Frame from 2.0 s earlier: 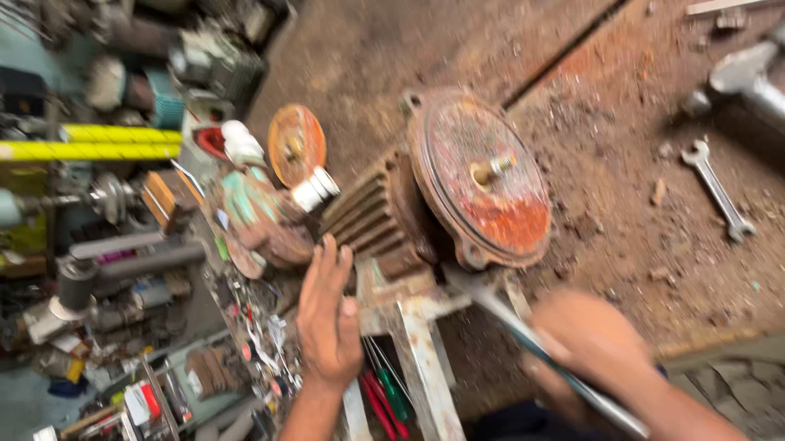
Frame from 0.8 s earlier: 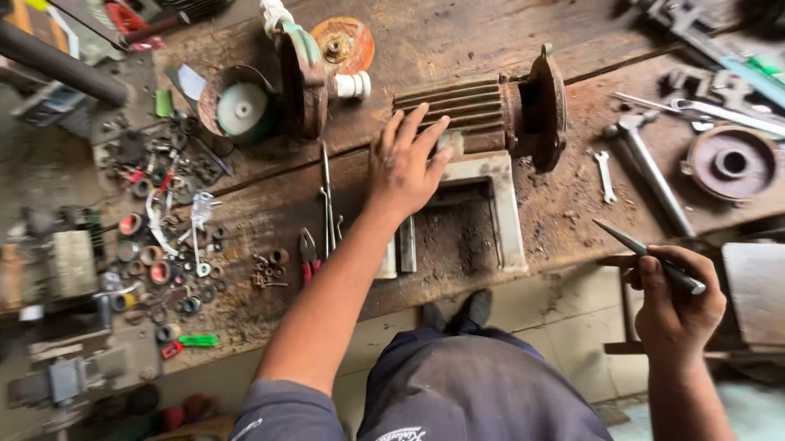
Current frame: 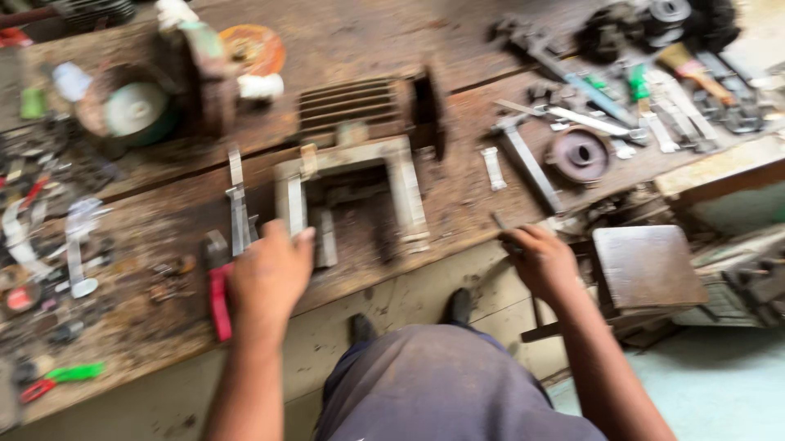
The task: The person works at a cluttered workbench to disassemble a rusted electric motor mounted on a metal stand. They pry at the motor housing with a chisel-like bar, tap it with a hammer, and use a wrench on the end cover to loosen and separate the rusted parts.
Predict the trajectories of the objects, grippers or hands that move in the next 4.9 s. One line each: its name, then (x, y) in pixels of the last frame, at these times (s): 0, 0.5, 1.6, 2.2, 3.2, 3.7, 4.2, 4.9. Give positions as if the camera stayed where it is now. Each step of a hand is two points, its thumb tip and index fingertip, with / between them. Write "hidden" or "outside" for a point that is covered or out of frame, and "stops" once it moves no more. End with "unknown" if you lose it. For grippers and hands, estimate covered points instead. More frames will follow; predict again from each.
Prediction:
rusty finned electric motor on metal stand: (362, 132) (362, 132) (362, 132) (371, 135) (380, 146) stops
flat steel chisel: (507, 234) (529, 153) stops
small open-ended wrench: (493, 168) (493, 168) (493, 168) (452, 126) (436, 128) (438, 141) (432, 145) (441, 144)
left hand: (308, 232)/(282, 241) (298, 255)/(268, 259) (330, 201)/(300, 175) (405, 123)/(413, 109) (432, 137)/(436, 127) (430, 140)/(433, 138) (429, 132)/(439, 123) (427, 134)/(439, 130)
right hand: (503, 246)/(502, 236) (531, 186)/(529, 172) (497, 247)/(482, 235) (464, 102)/(468, 95) (434, 102)/(439, 98) (438, 132)/(448, 126) (439, 154)/(437, 145) (446, 129)/(448, 126)

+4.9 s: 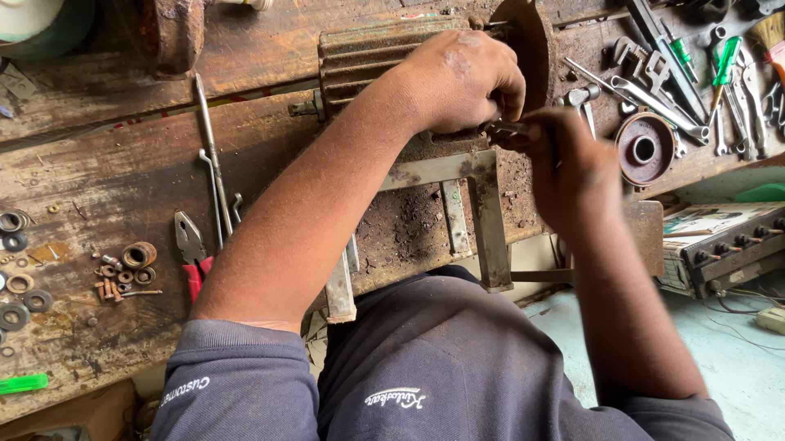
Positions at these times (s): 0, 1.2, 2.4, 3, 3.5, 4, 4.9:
small open-ended wrench: (510, 132) (504, 143) (500, 137) (499, 134) (490, 142) (445, 153) (421, 161)
left hand: (493, 113)/(510, 110) (508, 109)/(519, 98) (510, 109)/(522, 99) (502, 92)/(517, 83) (481, 110)/(493, 121) (473, 116)/(483, 100) (428, 143)/(431, 119)
right hand: (534, 125)/(536, 119) (511, 178)/(516, 154) (509, 173)/(507, 142) (493, 172)/(501, 125) (471, 180)/(498, 135) (447, 203)/(465, 151) (449, 226)/(441, 169)

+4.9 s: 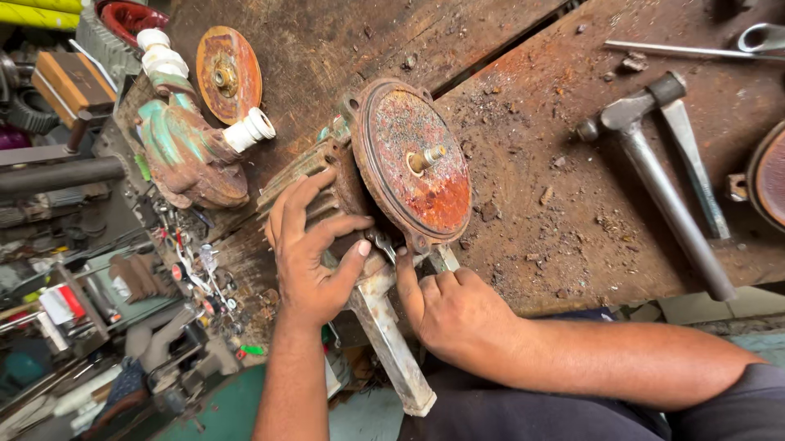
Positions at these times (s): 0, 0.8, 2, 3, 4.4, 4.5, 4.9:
rusty finned electric motor on metal stand: (362, 208) (365, 206) (362, 201) (357, 203) (356, 202) (355, 204) (339, 203)
small open-ended wrench: (388, 249) (383, 265) (384, 264) (388, 274) (394, 296) (410, 278) (404, 261)
left hand: (366, 247)/(364, 224) (359, 254)/(354, 231) (358, 252)/(358, 227) (353, 251)/(355, 230) (350, 250)/(361, 228) (352, 246)/(365, 224) (352, 223)/(349, 192)
right hand: (428, 311)/(408, 256) (423, 322)/(404, 268) (418, 340)/(398, 275) (423, 332)/(408, 279) (426, 335)/(404, 300) (441, 316)/(421, 283) (379, 242)/(378, 204)

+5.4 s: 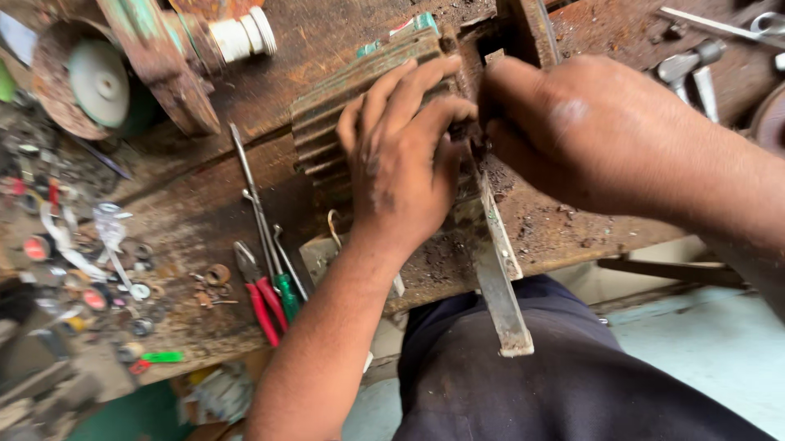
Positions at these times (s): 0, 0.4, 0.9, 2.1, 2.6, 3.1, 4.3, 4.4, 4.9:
rusty finned electric motor on metal stand: (411, 129) (426, 120) (438, 108) (465, 112) (471, 114) (472, 104) (460, 109) (461, 107) (467, 101)
small open-ended wrench: (509, 153) (504, 134) (511, 126) (530, 131) (542, 129) (539, 124) (551, 147) (555, 147) (559, 113)
left hand: (444, 144)/(466, 117) (462, 109)/(490, 84) (479, 122)/(519, 84) (521, 106)/(576, 87) (515, 91)/(579, 96) (532, 98)/(568, 81) (526, 114)/(556, 112) (524, 119)/(551, 116) (531, 113)/(566, 88)
right hand: (494, 138)/(515, 112) (523, 125)/(534, 118) (509, 90)/(517, 91) (546, 96)/(543, 104) (574, 97)/(560, 103) (565, 76)/(548, 86) (573, 143)/(551, 129) (576, 138)/(554, 127) (584, 71)/(576, 78)

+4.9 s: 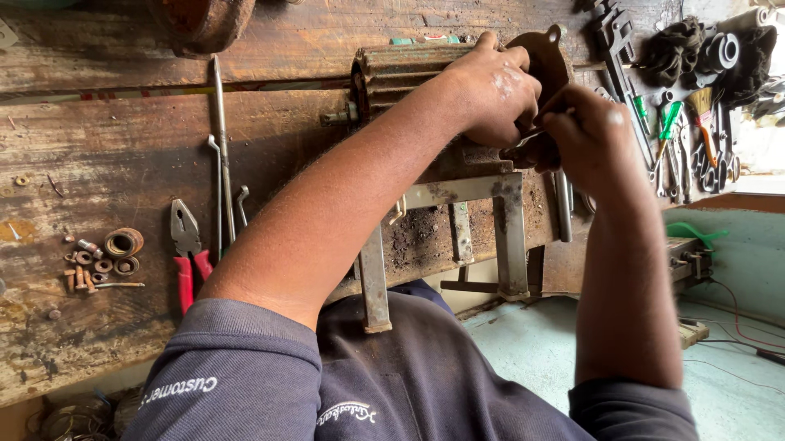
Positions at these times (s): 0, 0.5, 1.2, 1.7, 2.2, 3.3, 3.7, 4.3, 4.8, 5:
rusty finned electric motor on metal stand: (451, 116) (453, 120) (455, 118) (452, 118) (456, 115) (453, 113) (441, 106) (412, 113) (418, 109) (420, 119)
small open-ended wrench: (530, 138) (529, 146) (527, 158) (528, 146) (524, 135) (526, 116) (530, 95) (517, 83) stops
steel ball-peen hammer: (562, 202) (562, 202) (562, 202) (562, 202) (562, 202) (562, 202) (562, 202) (562, 202) (562, 202) (558, 160)
left hand: (503, 135)/(522, 126) (513, 129)/(518, 139) (505, 133)/(517, 138) (506, 131)/(517, 134) (528, 117)/(535, 81) (528, 75)/(550, 45) (487, 128)/(498, 51) (472, 123)/(430, 19) (470, 123)/(394, 27) (468, 129)/(391, 34)
right hand: (554, 115)/(544, 118) (563, 139)/(546, 140) (550, 168)/(540, 160) (553, 135)/(541, 139) (556, 97)/(539, 103) (527, 79)/(525, 87) (505, 93)/(510, 103) (518, 53)/(526, 14) (538, 141)/(552, 116) (521, 183)/(537, 156)

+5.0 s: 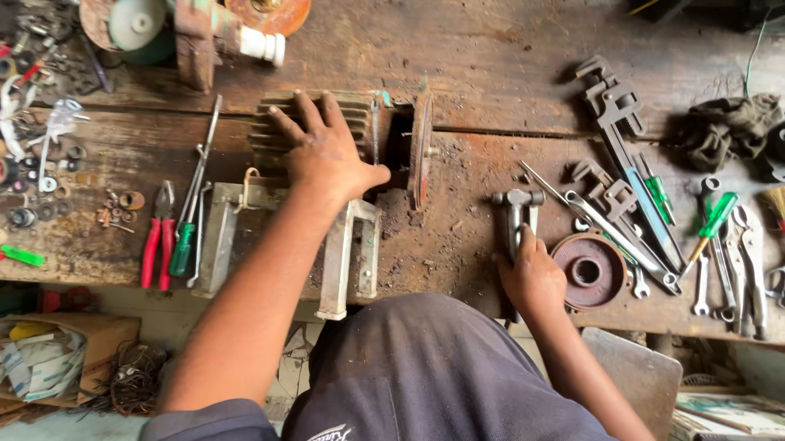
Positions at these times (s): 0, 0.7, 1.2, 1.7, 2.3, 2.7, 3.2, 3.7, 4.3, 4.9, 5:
rusty finned electric motor on metal stand: (341, 159) (331, 152) (335, 154) (331, 153) (330, 152) (330, 152) (331, 152) (330, 152) (332, 146) stops
steel ball-peen hammer: (516, 233) (477, 68) (415, 34) (386, 65) (364, 60) (366, 63) (367, 62) (373, 58) (428, 27) outside (404, 17)
left hand: (391, 177)/(320, 90) (400, 169)/(332, 86) (392, 175)/(328, 92) (388, 173)/(327, 90) (382, 174)/(324, 92) (386, 172)/(327, 94) (378, 170)/(360, 144) (374, 175)/(354, 138) (375, 167)/(366, 152) (376, 171)/(368, 148) (374, 165)/(368, 146)
right hand: (499, 257)/(525, 232) (493, 83)/(499, 96) (427, 43)/(439, 59) (397, 92)/(408, 73) (364, 103)/(377, 90) (365, 103)/(370, 89) (371, 106)/(372, 91) (376, 96)/(376, 79) (440, 57)/(431, 46) (424, 16)/(432, 8) (421, 45)/(422, 35)

